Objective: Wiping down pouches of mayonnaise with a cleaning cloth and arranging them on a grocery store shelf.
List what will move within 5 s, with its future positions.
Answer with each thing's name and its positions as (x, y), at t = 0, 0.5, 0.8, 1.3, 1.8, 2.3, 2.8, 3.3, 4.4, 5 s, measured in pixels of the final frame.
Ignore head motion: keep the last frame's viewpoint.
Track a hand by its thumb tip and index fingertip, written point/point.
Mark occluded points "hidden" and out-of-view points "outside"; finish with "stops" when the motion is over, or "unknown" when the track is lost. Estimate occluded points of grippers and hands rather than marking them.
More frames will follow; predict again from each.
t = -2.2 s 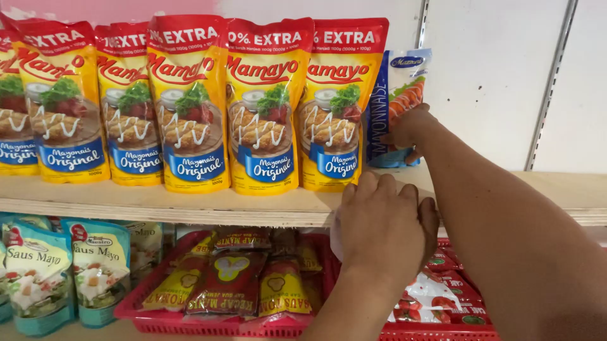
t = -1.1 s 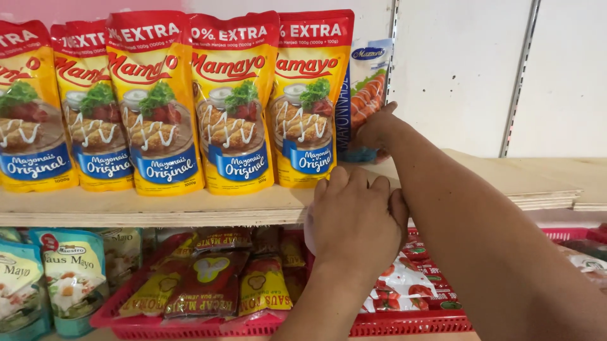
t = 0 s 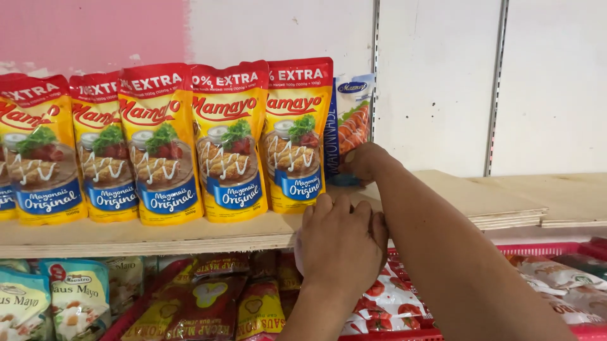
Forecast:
blue mayonnaise pouch: (349, 128) (356, 138) (356, 138) (356, 138) hidden hidden hidden hidden hidden hidden
pink cleaning cloth: (299, 252) outside outside outside outside hidden hidden hidden outside outside
left hand: (378, 218)/(364, 222) (371, 220)/(363, 214) (374, 338)/(376, 311) outside outside outside outside outside outside outside
right hand: (338, 170)/(343, 170) (375, 189)/(387, 188) outside/(370, 307) outside outside outside outside outside outside outside

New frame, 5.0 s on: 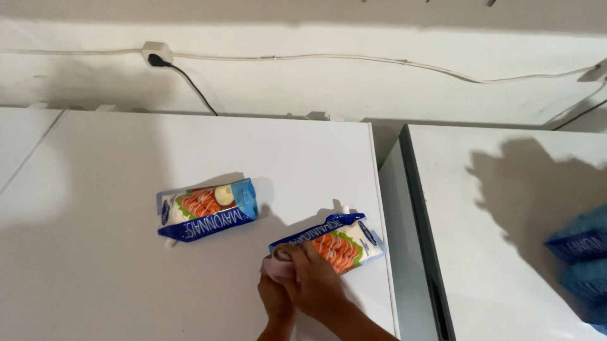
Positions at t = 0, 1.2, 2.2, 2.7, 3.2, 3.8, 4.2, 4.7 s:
blue mayonnaise pouch: (327, 246) (337, 253) (331, 251) (322, 257) (293, 266) (288, 266) (285, 264) (283, 262)
pink cleaning cloth: (278, 266) (286, 245) (294, 256) (405, 236) (363, 234) (341, 233) (329, 244) (331, 239)
left hand: (291, 262)/(282, 258) (285, 258)/(286, 269) (285, 254)/(285, 265) (275, 243)/(280, 253) (251, 259)/(252, 275) (246, 266)/(249, 281) stops
right hand: (287, 273)/(287, 246) (288, 261)/(284, 248) (297, 274)/(312, 273) (404, 236)/(404, 231) (368, 245)/(366, 236) (344, 238)/(351, 237) (337, 248)/(334, 237) (336, 242)/(333, 235)

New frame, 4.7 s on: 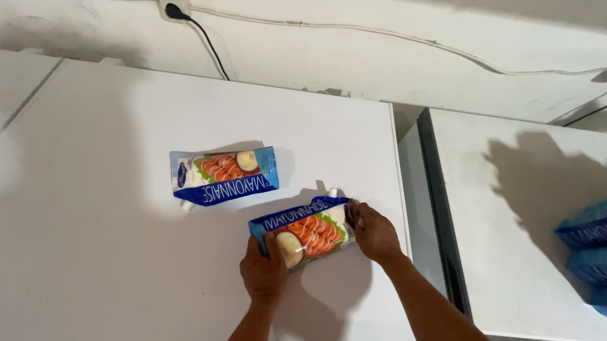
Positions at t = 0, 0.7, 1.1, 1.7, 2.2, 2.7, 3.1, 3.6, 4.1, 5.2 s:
blue mayonnaise pouch: (305, 232) (304, 234) (305, 236) (344, 228) (343, 230) (329, 234) (328, 236) (324, 236) (328, 233) (391, 239)
pink cleaning cloth: (353, 212) (358, 208) (374, 230) (375, 238) (307, 233) (351, 209) (382, 214) (377, 202) (341, 258) hidden
left hand: (269, 233)/(268, 245) (269, 234)/(268, 241) (290, 276)/(268, 260) (357, 260)/(347, 248) (298, 242)/(292, 260) (297, 235)/(295, 245) (293, 237)/(288, 241) (285, 231)/(281, 232) (311, 243)/(283, 217) (395, 251)/(383, 238)
right hand: (359, 216)/(355, 209) (360, 212)/(364, 214) (365, 225)/(372, 226) (388, 209)/(384, 214) (309, 239)/(310, 229) (351, 220)/(347, 207) (384, 210)/(383, 212) (374, 198)/(374, 193) (349, 263)/(345, 256) (416, 193)/(398, 205)

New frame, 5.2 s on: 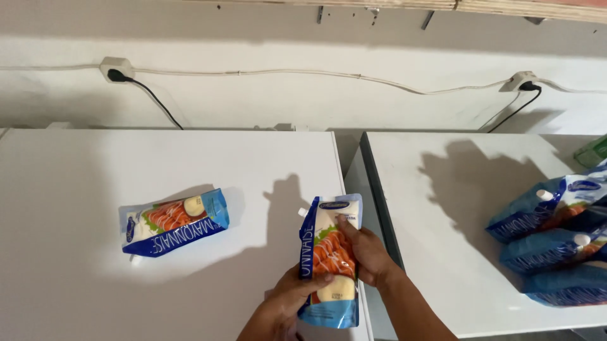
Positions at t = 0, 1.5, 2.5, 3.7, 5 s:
blue mayonnaise pouch: (330, 260) outside outside outside outside
left hand: (333, 272)/(328, 261) outside outside outside outside
right hand: (343, 215)/(333, 227) outside outside outside outside

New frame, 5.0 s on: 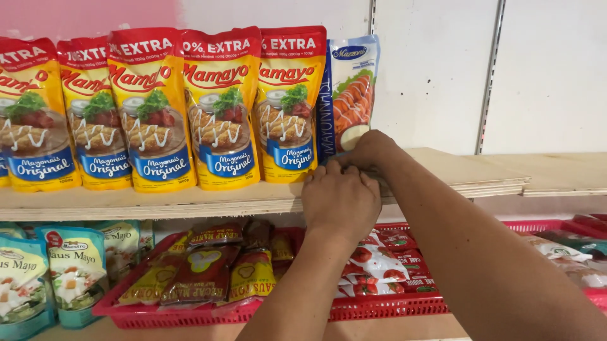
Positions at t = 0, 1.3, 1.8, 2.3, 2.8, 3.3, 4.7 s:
left hand: (366, 174)/(351, 177) outside outside outside outside outside outside
right hand: (334, 164)/(361, 158) outside outside outside outside outside outside

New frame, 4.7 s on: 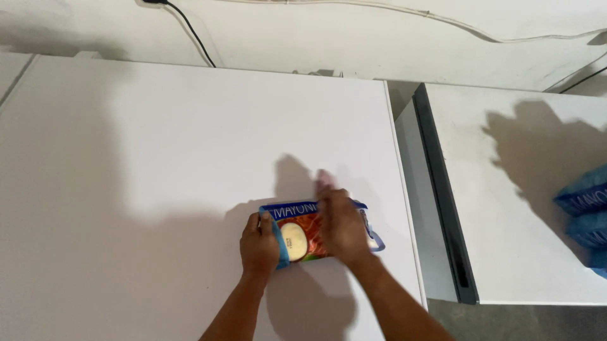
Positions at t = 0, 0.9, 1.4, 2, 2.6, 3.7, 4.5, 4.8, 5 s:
blue mayonnaise pouch: (318, 230) (318, 222) (314, 221) (313, 223) (323, 219) (309, 220) (320, 213) (307, 210) (333, 201)
pink cleaning cloth: (325, 185) (396, 196) (366, 193) (387, 197) (393, 155) (342, 168) (391, 212) (413, 233) (487, 234)
left hand: (264, 213)/(271, 219) (266, 215)/(270, 225) (266, 209)/(277, 224) (282, 233)/(267, 242) (269, 200)/(278, 211) (261, 213)/(270, 228) (331, 249)/(319, 188) (305, 207)/(288, 187) (319, 199)/(329, 197)
right hand: (322, 202)/(322, 197) (382, 204)/(387, 199) (353, 211)/(355, 201) (372, 205)/(380, 214) (378, 160)/(382, 160) (346, 185)/(353, 189) (369, 214)/(367, 213) (362, 231)/(366, 229) (378, 196)/(387, 188)

